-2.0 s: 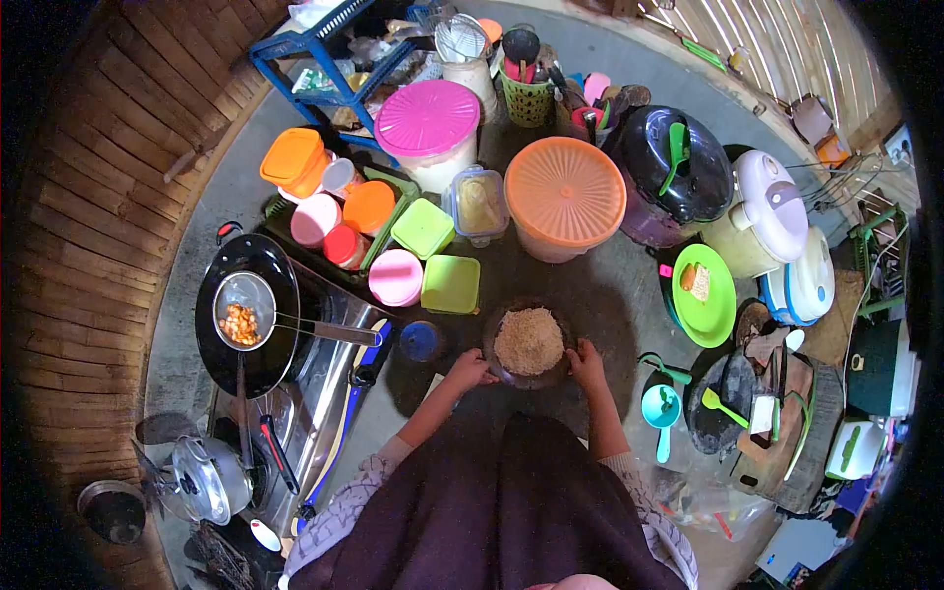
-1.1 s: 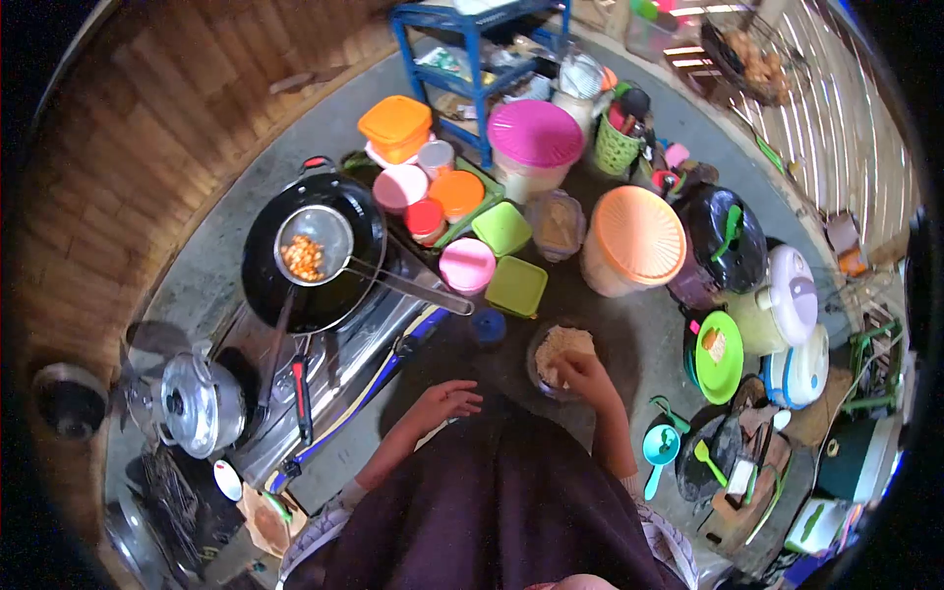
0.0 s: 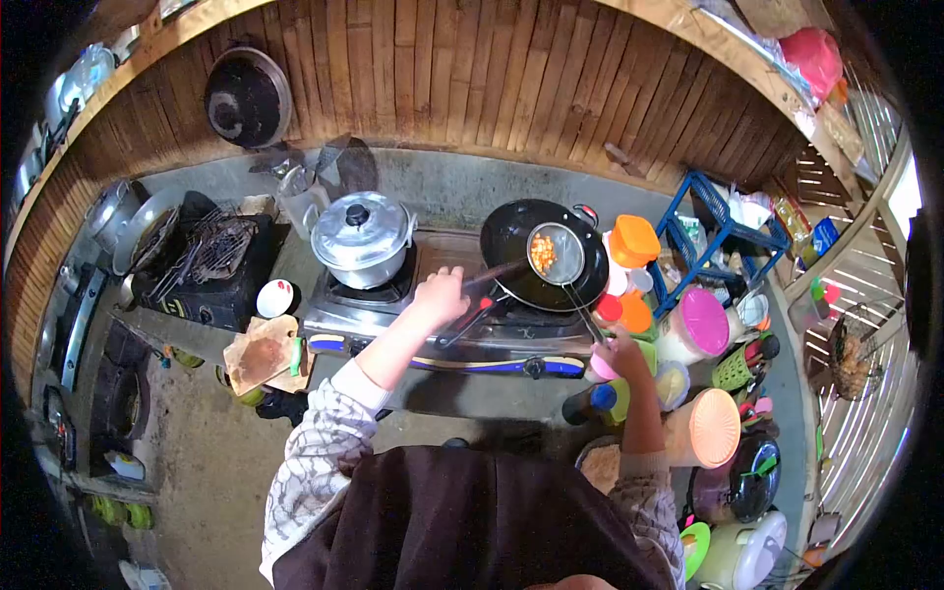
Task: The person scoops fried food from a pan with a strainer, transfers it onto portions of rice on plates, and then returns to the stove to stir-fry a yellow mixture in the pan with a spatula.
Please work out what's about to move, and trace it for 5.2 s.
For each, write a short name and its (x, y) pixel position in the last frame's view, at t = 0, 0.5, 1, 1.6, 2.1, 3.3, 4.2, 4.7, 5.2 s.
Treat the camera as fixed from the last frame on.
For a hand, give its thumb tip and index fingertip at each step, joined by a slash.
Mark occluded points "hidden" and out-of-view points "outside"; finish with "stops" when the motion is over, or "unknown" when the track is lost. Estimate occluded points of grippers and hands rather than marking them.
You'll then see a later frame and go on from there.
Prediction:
metal mesh strainer with long handle: (558, 260) (561, 242) (555, 228) (563, 223) (557, 237) (562, 219) (550, 245) (564, 244) (570, 252)
metal spatula with dark handle: (501, 270) (510, 263) (510, 260) (515, 254) (514, 261) (513, 265) (521, 285) (537, 289) (539, 288)
left hand: (465, 291)/(457, 267) (480, 285)/(464, 282) (487, 279)/(470, 278) (496, 275)/(480, 276) (500, 276)/(484, 276) (493, 284)/(476, 284) (495, 309)/(481, 291) (521, 330)/(508, 311) (528, 321)/(511, 303)
right hand: (594, 346)/(608, 321) (600, 322)/(602, 310) (600, 310)/(601, 300) (609, 309)/(611, 298) (605, 314)/(605, 305) (614, 306)/(613, 295) (599, 317)/(600, 307) (601, 313)/(600, 306) (608, 317)/(607, 310)

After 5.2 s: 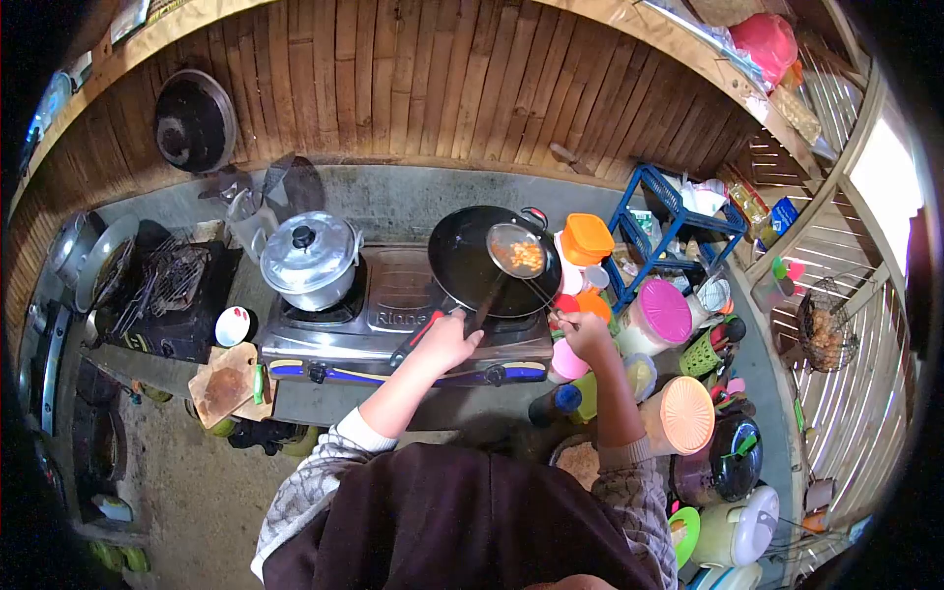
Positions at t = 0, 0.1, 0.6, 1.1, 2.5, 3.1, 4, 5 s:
metal mesh strainer with long handle: (519, 257) (510, 258) (480, 259) (462, 260) (480, 269) (478, 272) (486, 274) (485, 277)
metal spatula with dark handle: (490, 296) (488, 298) (485, 307) (496, 295) (542, 298) (544, 295) (553, 298) (557, 301)
left hand: (481, 331)/(463, 314) (493, 329)/(478, 314) (527, 307)/(542, 317) (469, 317)/(482, 324) (461, 329)/(475, 336) stops
right hand: (562, 319)/(561, 312) (559, 321)/(558, 314) (531, 333)/(534, 320) (492, 324)/(483, 314) (551, 338)/(559, 312) (552, 341)/(558, 315) (567, 348)/(564, 327) (570, 350)/(567, 334)

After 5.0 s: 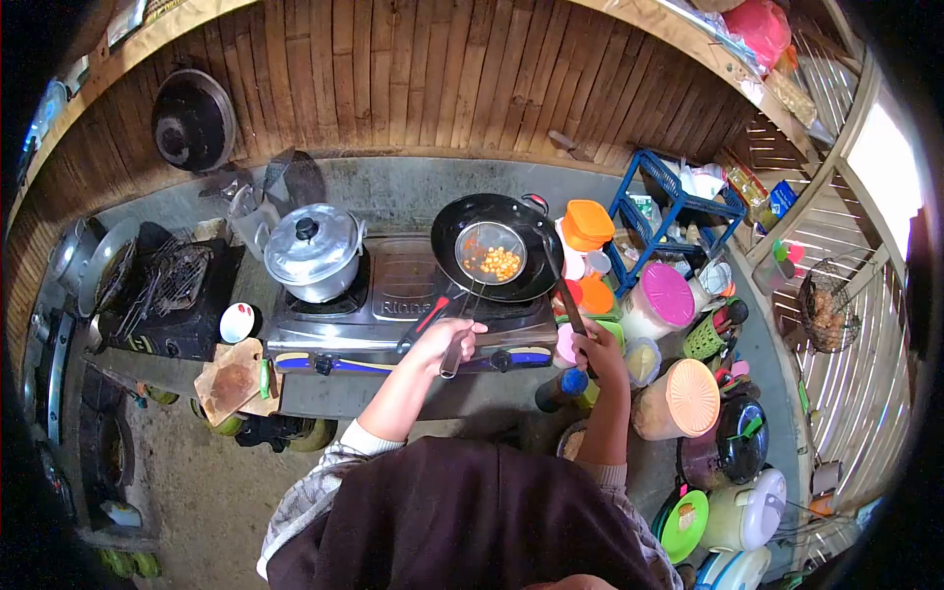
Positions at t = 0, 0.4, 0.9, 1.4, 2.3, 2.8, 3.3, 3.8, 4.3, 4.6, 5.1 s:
metal mesh strainer with long handle: (488, 261) (490, 264) (496, 262) (496, 261) (506, 256) (521, 263) (515, 258) (508, 256) stops
metal spatula with dark handle: (561, 283) (562, 282) (568, 286) (579, 262) (561, 268) (567, 274) (565, 275) (561, 276) (562, 284) stops
left hand: (470, 318)/(483, 327) (472, 317)/(484, 325) (474, 316)/(487, 325) (474, 314)/(486, 325) (477, 315)/(489, 327) (490, 319)/(501, 333) (484, 319)/(497, 332) (481, 320)/(494, 332) (474, 328)/(488, 341) stops
right hand: (575, 331)/(572, 316) (576, 330)/(572, 321) (582, 334)/(576, 324) (596, 315)/(587, 305) (569, 313)/(565, 314) (573, 318)/(569, 315) (572, 318)/(568, 310) (572, 323)/(567, 307) (567, 328)/(567, 321) stops

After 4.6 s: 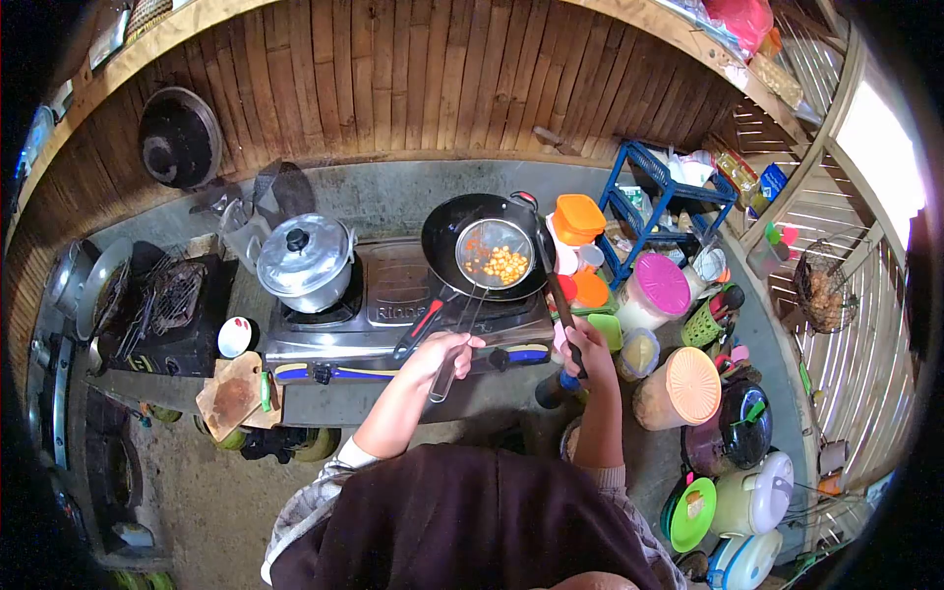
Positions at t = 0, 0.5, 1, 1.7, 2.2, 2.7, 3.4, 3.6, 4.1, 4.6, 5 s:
metal mesh strainer with long handle: (491, 261) (493, 257) (491, 248) (490, 253) (535, 256) (683, 421) hidden hidden hidden hidden hidden
metal spatula with dark handle: (553, 283) (554, 281) (553, 281) (557, 284) (592, 297) (690, 477) hidden hidden hidden hidden hidden
left hand: (467, 329)/(482, 341) (467, 326)/(482, 338) (465, 316)/(480, 329) (467, 316)/(479, 327) (492, 320)/(504, 334) (585, 446)/(577, 467) outside outside unknown
right hand: (567, 327)/(567, 321) (563, 327)/(569, 316) (561, 327)/(565, 313) (574, 330)/(576, 316) (603, 361)/(593, 352) (638, 534)/(647, 517) unknown

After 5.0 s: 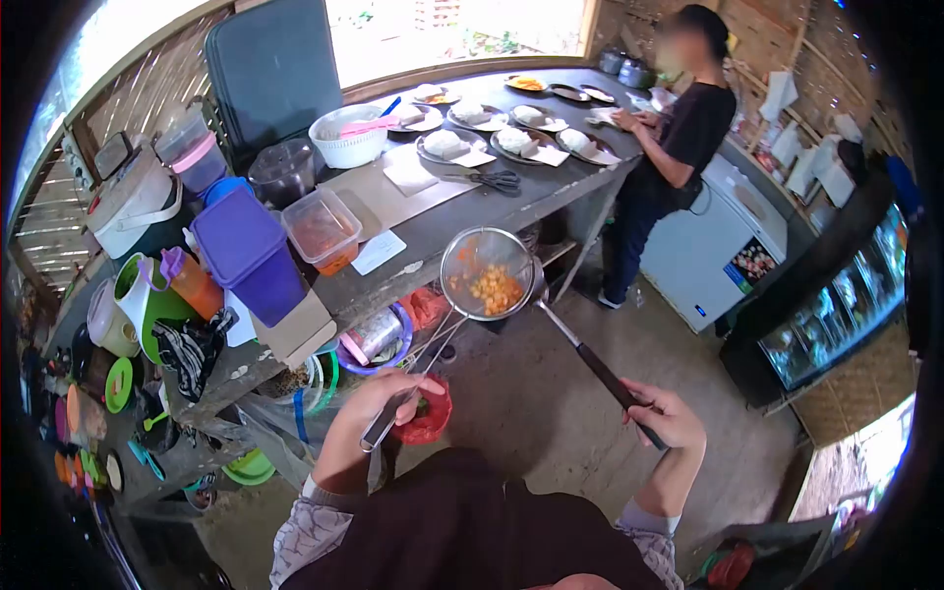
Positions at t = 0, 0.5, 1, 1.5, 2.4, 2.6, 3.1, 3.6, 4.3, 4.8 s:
metal mesh strainer with long handle: (482, 280) (470, 129) (444, 103) (420, 94) (412, 105) (414, 104) (415, 100) stops
metal spatula with dark handle: (580, 348) (550, 164) (501, 116) (490, 98) (457, 96) stops
left hand: (420, 373)/(439, 389) (441, 188)/(455, 206) (425, 147)/(436, 159) (412, 134)/(421, 144) (411, 141)/(421, 150) (412, 139)/(422, 148) (416, 136)/(425, 146) stops
right hand: (631, 412)/(623, 379) (600, 194)/(588, 178) (544, 127)/(532, 123) (522, 109)/(511, 107) (490, 124)/(480, 104) (485, 127)/(475, 107) (484, 131)/(473, 110) (484, 128)/(474, 108) (486, 132)/(475, 113) (494, 130)/(482, 112)

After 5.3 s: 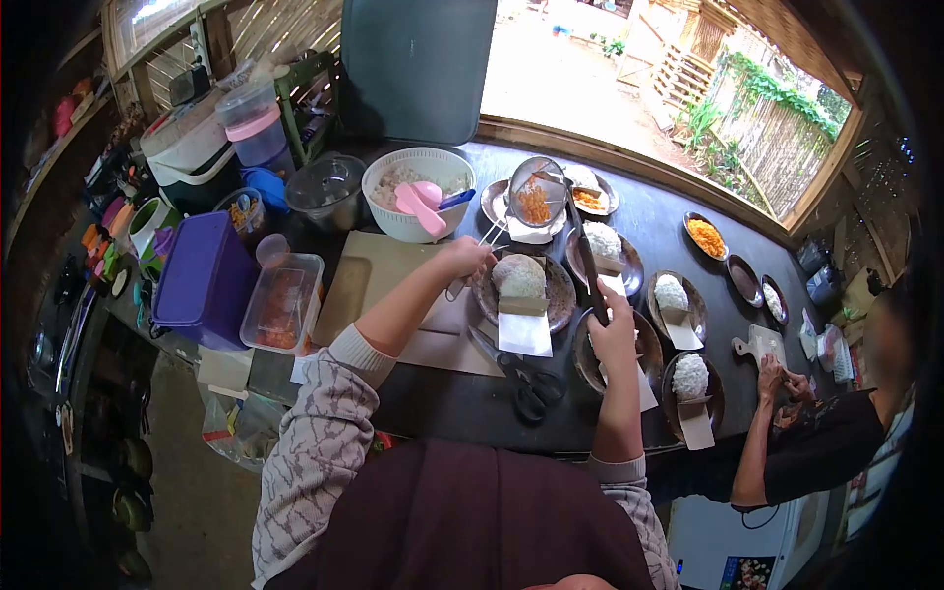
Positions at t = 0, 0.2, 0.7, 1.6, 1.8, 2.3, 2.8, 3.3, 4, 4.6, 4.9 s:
metal mesh strainer with long handle: (534, 198) (532, 194) (530, 195) (528, 195) (528, 192) (526, 192) (531, 194) (534, 189) (536, 189) (529, 178) (526, 177)
metal spatula with dark handle: (581, 240) (569, 242) (570, 238) (572, 245) (572, 249) (567, 251) (576, 249) (568, 259) (569, 263) (571, 243) (562, 260)
left hand: (492, 242)/(494, 260) (491, 242)/(492, 258) (490, 242)/(492, 258) (484, 240)/(483, 254) (485, 236)/(486, 253) (481, 241)/(475, 254) (482, 241)/(473, 262) (490, 244)/(479, 257) stops
right hand: (595, 314)/(601, 280) (582, 317)/(588, 282) (581, 311)/(587, 274) (598, 320)/(596, 282) (600, 326)/(597, 288) (594, 324)/(591, 288) (594, 324)/(597, 288) (583, 334)/(588, 297) (585, 333)/(588, 295) (572, 318)/(582, 282) (579, 337)/(584, 297)

